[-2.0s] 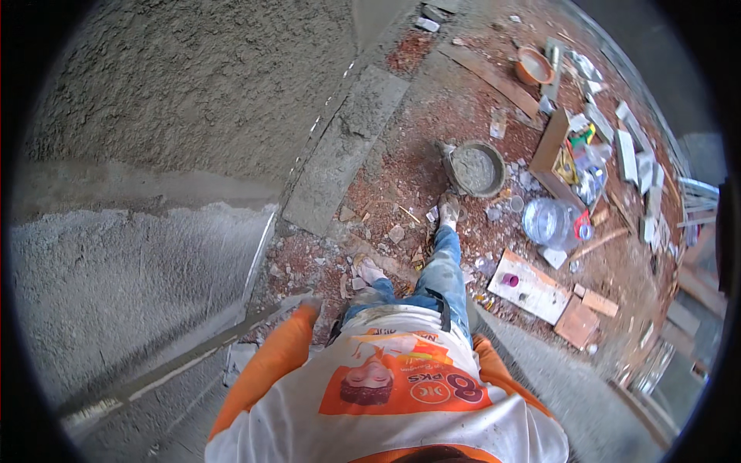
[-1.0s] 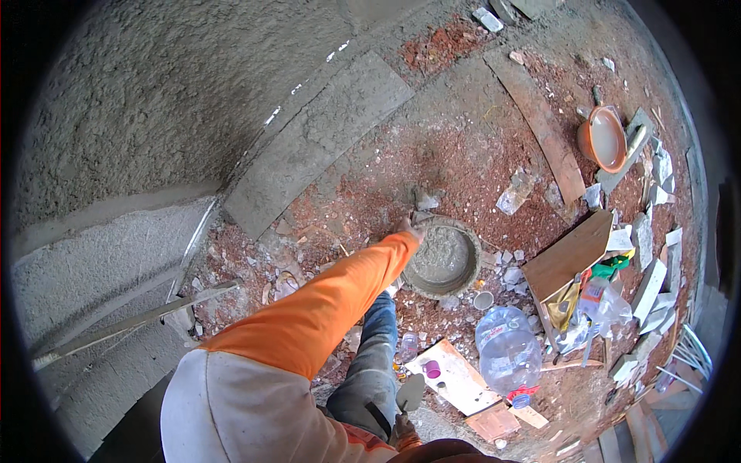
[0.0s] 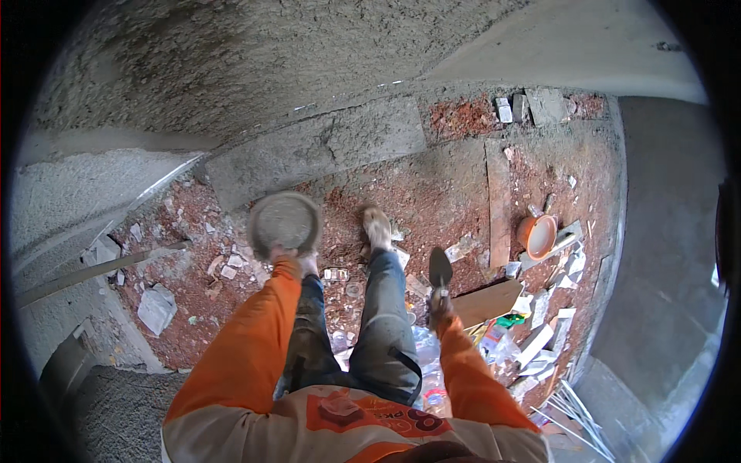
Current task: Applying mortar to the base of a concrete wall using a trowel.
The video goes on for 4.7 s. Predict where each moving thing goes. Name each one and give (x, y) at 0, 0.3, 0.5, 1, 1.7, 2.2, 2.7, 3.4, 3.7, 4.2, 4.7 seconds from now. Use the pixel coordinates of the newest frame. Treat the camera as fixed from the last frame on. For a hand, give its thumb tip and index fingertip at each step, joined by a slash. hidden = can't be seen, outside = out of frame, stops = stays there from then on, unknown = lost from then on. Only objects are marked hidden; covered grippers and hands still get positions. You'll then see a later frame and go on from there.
round gray mortar bucket: (285, 226) (266, 224) (288, 227) (287, 230) (286, 224) (285, 215) (285, 215) (287, 219) (295, 228) stops
wooden-handled trowel: (440, 275) (441, 151) (441, 110) (358, 135) (333, 148) (367, 110) (311, 157) (290, 189) (314, 230) (292, 217) (305, 197)
left hand: (279, 243)/(284, 244) (252, 245)/(255, 244) (265, 254)/(271, 252) (265, 268)/(278, 265) (267, 266)/(275, 256) (258, 244)/(266, 242) (254, 239)/(261, 240) (260, 234)/(269, 232) stops
right hand: (430, 301)/(432, 299) (448, 175)/(449, 177) (437, 131)/(438, 135) (353, 155)/(360, 151) (337, 150)/(339, 155) (375, 131)/(380, 120) (340, 164)/(337, 155) (309, 193)/(308, 185) (322, 236)/(324, 230) (304, 214)/(298, 210) (331, 197)/(324, 190)

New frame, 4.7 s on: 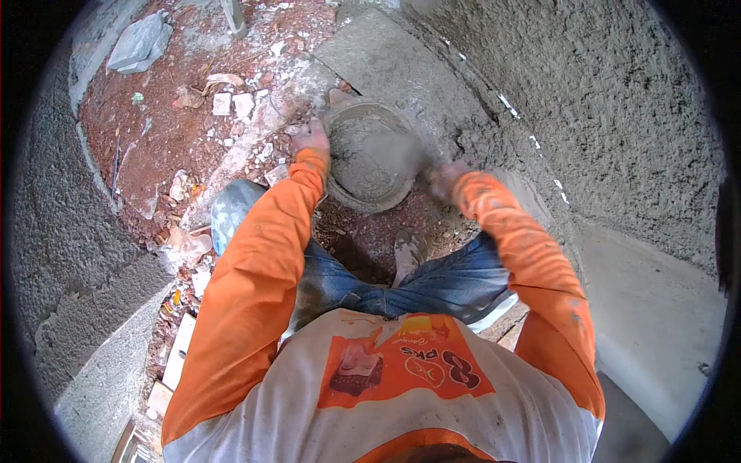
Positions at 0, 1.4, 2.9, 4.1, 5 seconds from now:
wooden-handled trowel: (403, 156) (393, 142) (399, 157) (433, 32) (372, 179)
left hand: (315, 118)/(312, 126) (315, 120)/(314, 126) (320, 118)/(319, 126) (316, 121)/(318, 137) (336, 115)/(336, 123)
right hand: (425, 192)/(426, 177) (416, 168)/(428, 166) (417, 179)/(427, 170) (445, 40)/(463, 41) (399, 199)/(396, 194)

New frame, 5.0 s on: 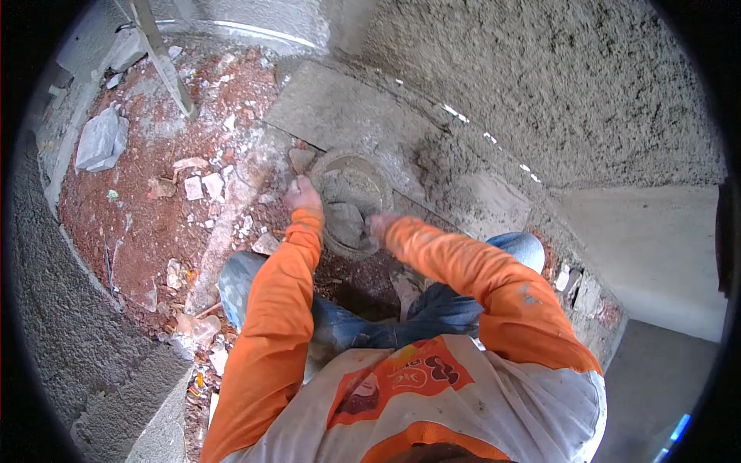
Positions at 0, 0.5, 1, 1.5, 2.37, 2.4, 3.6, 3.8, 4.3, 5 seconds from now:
round gray mortar bucket: (348, 204) (344, 203) (344, 201) (351, 205) (333, 200) (333, 205) (345, 202) (344, 202) (337, 207) (352, 202)
wooden-handled trowel: (351, 225) (367, 199) (522, 70) (357, 227) (381, 250) (392, 234) (370, 205) (360, 205) (431, 103) (366, 223)
left hand: (300, 175)/(303, 182) (286, 175)/(292, 181) (286, 177)/(290, 185) (301, 177)/(305, 185) (274, 184)/(279, 191) (272, 185)/(278, 191) (286, 179)/(289, 185) (284, 185)/(288, 191) (271, 192)/(279, 199) (292, 177)/(291, 182)
right hand: (380, 235)/(377, 232) (399, 218)/(407, 207) (519, 107)/(520, 104) (378, 229)/(378, 223) (423, 248)/(416, 231) (442, 236)/(435, 221) (399, 220)/(399, 207) (405, 217)/(407, 206) (439, 127)/(440, 132) (395, 232)/(393, 223)

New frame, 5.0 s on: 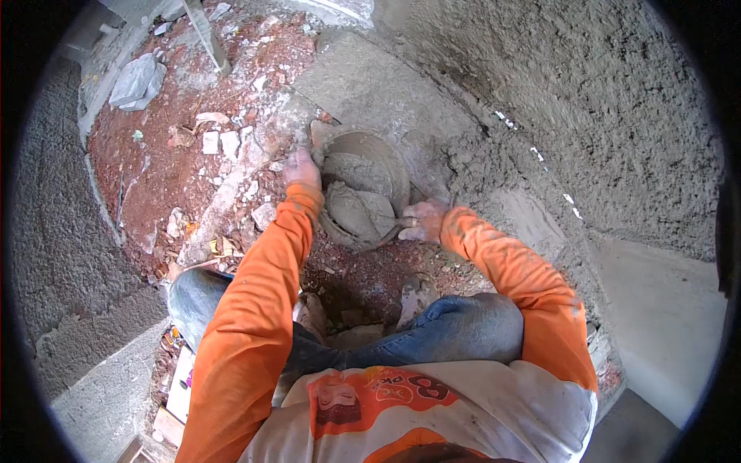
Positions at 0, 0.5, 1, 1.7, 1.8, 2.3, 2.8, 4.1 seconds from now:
round gray mortar bucket: (361, 189) (345, 187) (359, 189) (351, 187) (350, 185) (351, 185) (341, 187) (344, 185)
wooden-handled trowel: (373, 216) (382, 216) (402, 184) (381, 196) (376, 212) (498, 198) (460, 170) (417, 168)
left hand: (299, 148)/(301, 154) (277, 154)/(283, 160) (299, 148)/(303, 156) (288, 151)/(298, 158) (283, 152)/(295, 160) (285, 149)/(296, 157) (274, 152)/(288, 159) (281, 145)/(284, 153)
right hand: (402, 234)/(404, 224) (438, 218)/(434, 215) (437, 214)/(440, 205) (417, 222)/(421, 210) (424, 232)/(426, 221) (502, 235)/(500, 236) (470, 194)/(482, 195) (436, 217)/(439, 207)

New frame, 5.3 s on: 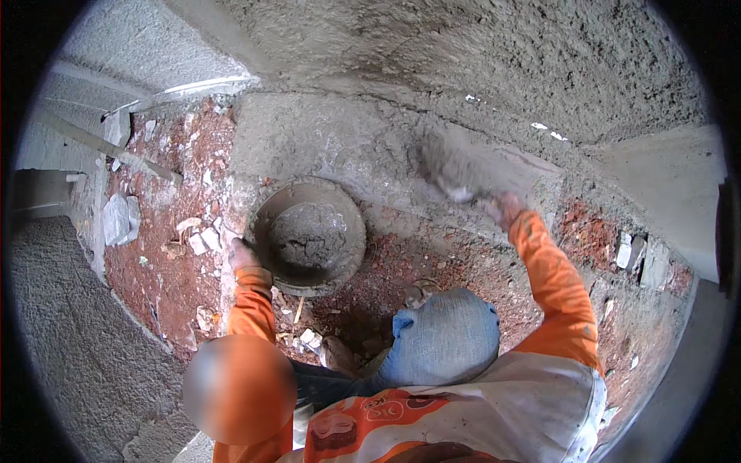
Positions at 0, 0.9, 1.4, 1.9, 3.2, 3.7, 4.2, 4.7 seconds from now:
round gray mortar bucket: (307, 236) (316, 232) (316, 254) (308, 266) (304, 258) (308, 266) (304, 271) (304, 272)
wooden-handled trowel: (461, 178) (341, 167) (237, 155) (254, 114) (388, 144) (338, 136) (242, 162) (242, 146)
left hand: (233, 236)/(248, 239) (239, 233)/(250, 240) (263, 276)/(261, 272) (248, 293)/(258, 295) (240, 288)/(251, 281) (244, 299)/(254, 291) stops
right hand: (481, 207)/(480, 198) (388, 198)/(386, 181) (239, 166)/(240, 157) (253, 129)/(265, 120) (369, 156)/(368, 162) (325, 145)/(328, 155) (255, 177)/(253, 166) (255, 175)/(255, 162)

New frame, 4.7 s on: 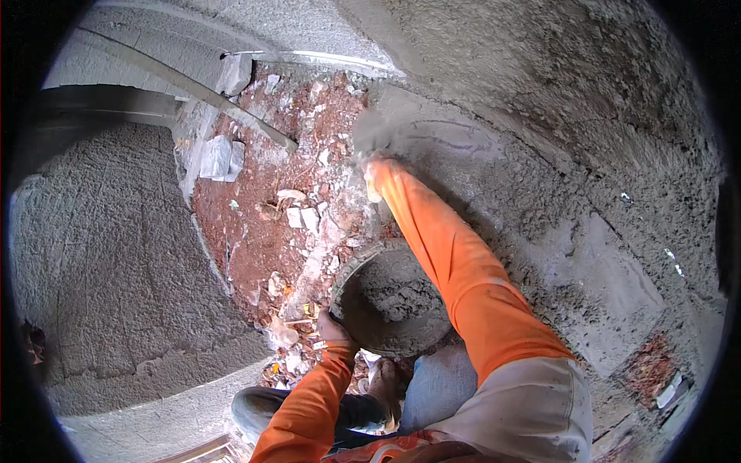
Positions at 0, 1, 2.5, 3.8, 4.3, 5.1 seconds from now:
round gray mortar bucket: (393, 299) (384, 297) (417, 260) (403, 267) (405, 266) (397, 265)
wooden-handled trowel: (370, 142) (446, 199) (457, 247) (577, 214) (494, 235) (477, 249)
left hand: (323, 304)/(338, 298) (318, 311)/(333, 297) (336, 251)/(350, 257) (327, 261)/(343, 264) (337, 261)/(344, 262) (325, 258)/(339, 256)
right hand: (377, 179)/(380, 163) (453, 229)/(448, 229) (499, 293)/(500, 272) (592, 247)/(600, 235) (499, 280)/(496, 268) (508, 282)/(511, 262)

